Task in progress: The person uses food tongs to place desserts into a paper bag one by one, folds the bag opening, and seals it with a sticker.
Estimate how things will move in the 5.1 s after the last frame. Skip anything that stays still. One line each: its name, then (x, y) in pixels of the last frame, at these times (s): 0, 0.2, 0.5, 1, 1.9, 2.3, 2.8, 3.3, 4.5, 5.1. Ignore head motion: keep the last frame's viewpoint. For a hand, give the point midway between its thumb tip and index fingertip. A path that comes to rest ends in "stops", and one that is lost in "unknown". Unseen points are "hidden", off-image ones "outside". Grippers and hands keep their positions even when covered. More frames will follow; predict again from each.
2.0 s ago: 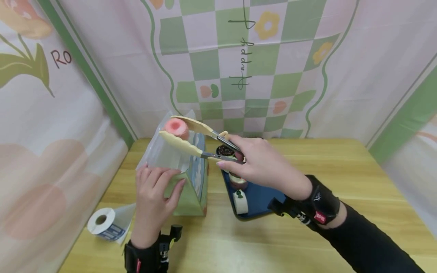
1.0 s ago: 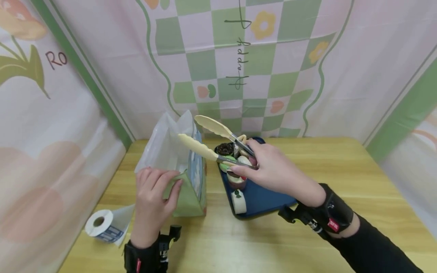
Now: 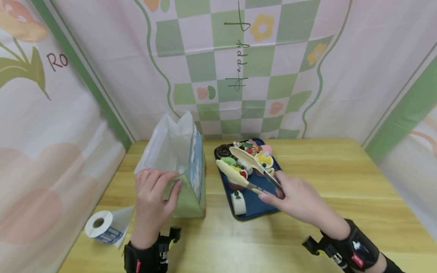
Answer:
cream-tipped metal food tongs: (253, 177) (257, 181) (262, 190) (262, 206) (261, 214) (260, 215) (258, 215) (256, 216) (260, 206) (260, 195)
white cake roll with green topping: (238, 202) (238, 202) (238, 202) (238, 202) (238, 202) (238, 202) (238, 202) (236, 201) (240, 190) (240, 176)
right hand: (276, 194) (279, 199) (282, 205) (280, 217) (279, 224) (278, 226) (275, 226) (273, 231) (277, 220) (277, 206)

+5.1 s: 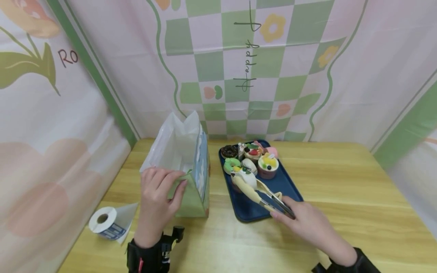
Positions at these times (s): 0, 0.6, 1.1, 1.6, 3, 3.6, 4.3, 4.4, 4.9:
cream-tipped metal food tongs: (265, 198) (263, 174) (258, 161) (248, 151) (203, 145) (220, 142) (246, 149) (248, 151) (257, 162)
white cake roll with green topping: (247, 178) (245, 154) (237, 139) (224, 130) (175, 130) hidden hidden hidden hidden
right hand: (282, 210) (282, 186) (278, 176) (267, 166) (223, 155) (240, 153) (265, 167) (267, 168) (273, 177)

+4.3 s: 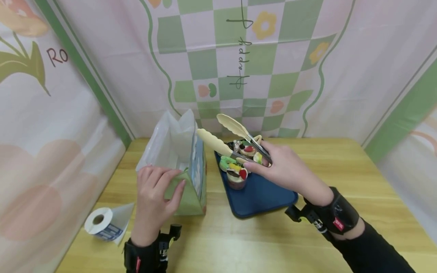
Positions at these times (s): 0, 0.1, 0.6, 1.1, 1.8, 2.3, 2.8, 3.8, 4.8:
cream-tipped metal food tongs: (240, 146) (242, 148) (251, 159) (255, 172) (257, 183) (258, 189) (259, 193) (253, 194) (253, 192)
right hand: (259, 163) (261, 164) (267, 173) (273, 188) (274, 190) (276, 195) (276, 200) (270, 201) (269, 200)

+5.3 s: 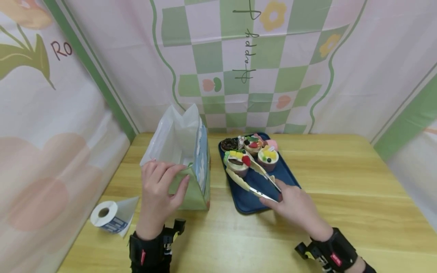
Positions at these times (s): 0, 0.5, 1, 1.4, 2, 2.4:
cream-tipped metal food tongs: (258, 182) (263, 169) (264, 158) (258, 149) (249, 133) (235, 131)
cupcake with strawberry and chocolate stick: (238, 163) (242, 149) (239, 138) (232, 126) (216, 109) (198, 107)
right hand: (275, 190) (282, 178) (281, 171) (278, 162) (268, 143) (255, 139)

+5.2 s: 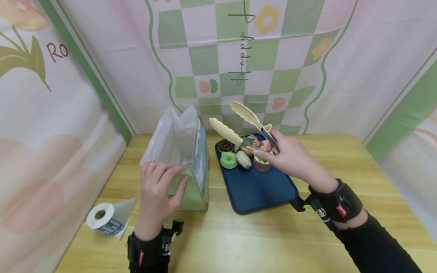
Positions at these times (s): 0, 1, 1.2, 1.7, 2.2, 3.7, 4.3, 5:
cream-tipped metal food tongs: (251, 135) (265, 159) (269, 161) (276, 163) (277, 165) (277, 171) (279, 166) (280, 155)
cupcake with yellow fruit and blueberry: (262, 162) (262, 162) (262, 162) (262, 162) (262, 162) (263, 156) (265, 150) (262, 137)
right hand: (269, 149) (283, 169) (286, 172) (294, 172) (294, 174) (293, 180) (295, 175) (297, 171)

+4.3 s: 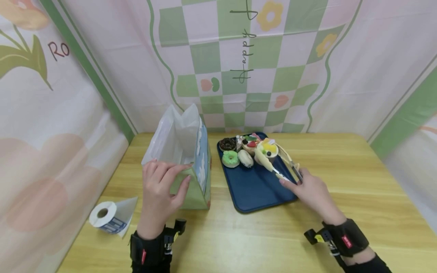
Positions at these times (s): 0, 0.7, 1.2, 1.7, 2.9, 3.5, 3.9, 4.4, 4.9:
cream-tipped metal food tongs: (281, 165) (283, 154) (277, 146) (271, 136) (251, 123) (224, 128) (211, 142) (214, 141) (210, 139)
cupcake with yellow fruit and blueberry: (268, 152) (267, 138) (259, 127) (250, 117) (226, 100) (193, 105) (181, 126) (187, 130) (184, 142)
right hand: (297, 175) (300, 171) (294, 161) (287, 149) (269, 140) (242, 142) (229, 147) (232, 147) (228, 143)

